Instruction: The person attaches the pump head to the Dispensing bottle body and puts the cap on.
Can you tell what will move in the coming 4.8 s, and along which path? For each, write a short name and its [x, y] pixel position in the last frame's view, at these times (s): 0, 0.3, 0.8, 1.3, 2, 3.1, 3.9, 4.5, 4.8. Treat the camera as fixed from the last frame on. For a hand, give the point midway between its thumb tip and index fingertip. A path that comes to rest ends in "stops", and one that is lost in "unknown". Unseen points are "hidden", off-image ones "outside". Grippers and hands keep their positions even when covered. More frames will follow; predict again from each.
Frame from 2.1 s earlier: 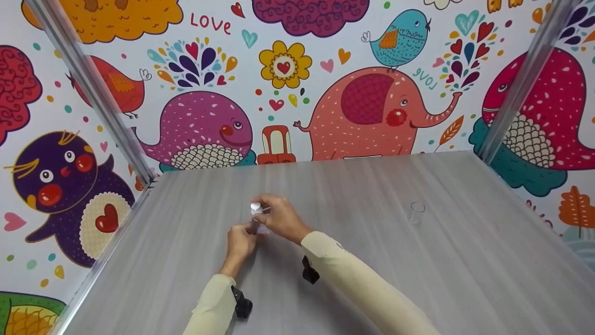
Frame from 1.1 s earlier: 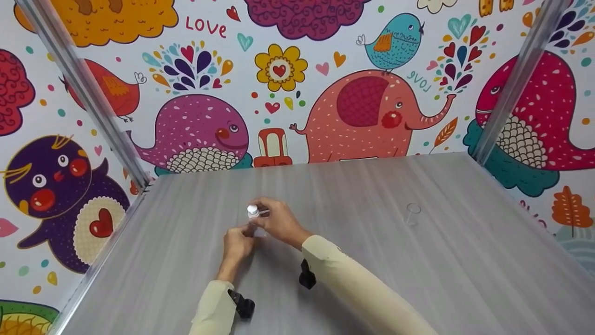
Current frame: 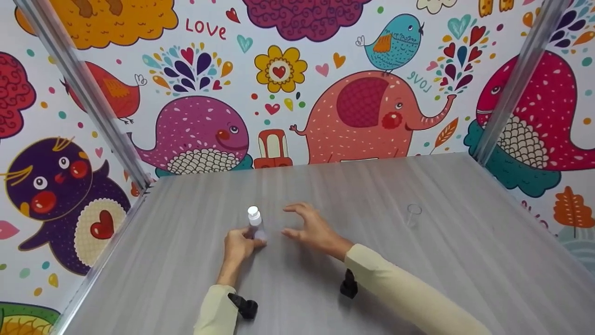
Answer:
right hand: [282, 225] [289, 225] [306, 227] [328, 225] [360, 219] [403, 210] [412, 210] [413, 216] [412, 217]

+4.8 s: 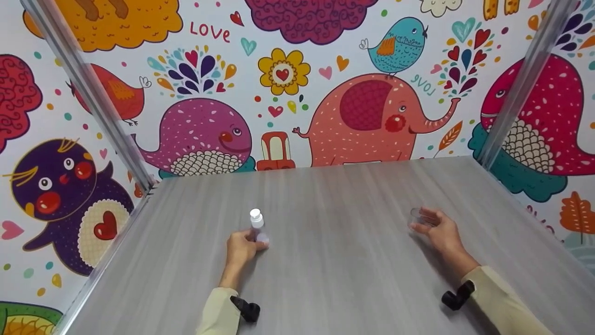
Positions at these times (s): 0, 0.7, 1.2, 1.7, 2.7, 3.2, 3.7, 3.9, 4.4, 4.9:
clear plastic cap: [416, 218] [415, 218] [413, 217] [411, 215] [399, 213] [394, 216] [385, 218] [381, 219] [375, 219] [361, 221]
right hand: [415, 221] [414, 223] [412, 220] [411, 218] [397, 218] [391, 221] [382, 224] [378, 225] [371, 226] [358, 227]

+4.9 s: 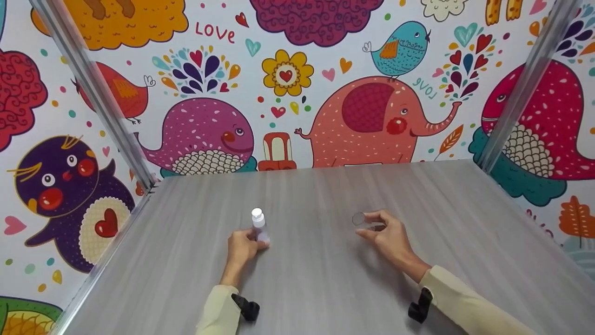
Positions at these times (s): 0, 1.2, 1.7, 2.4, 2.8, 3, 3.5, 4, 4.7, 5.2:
clear plastic cap: [363, 221] [341, 222] [333, 221] [321, 221] [316, 222] [314, 223] [308, 225] [299, 225] [283, 220] [272, 212]
right hand: [359, 228] [338, 230] [329, 228] [321, 228] [314, 228] [311, 228] [306, 230] [300, 231] [285, 224] [274, 215]

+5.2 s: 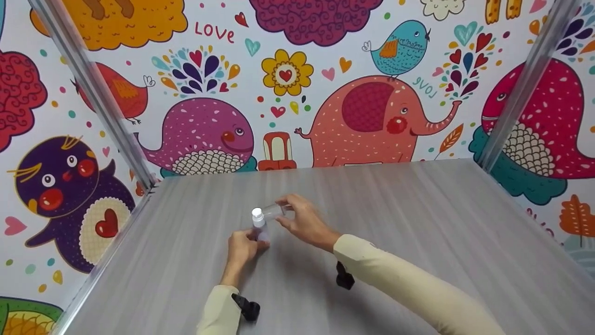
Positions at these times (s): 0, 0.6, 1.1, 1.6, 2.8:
clear plastic cap: [272, 212] [265, 205] [261, 205] [258, 212] [258, 219]
right hand: [274, 215] [261, 209] [256, 209] [253, 215] [253, 221]

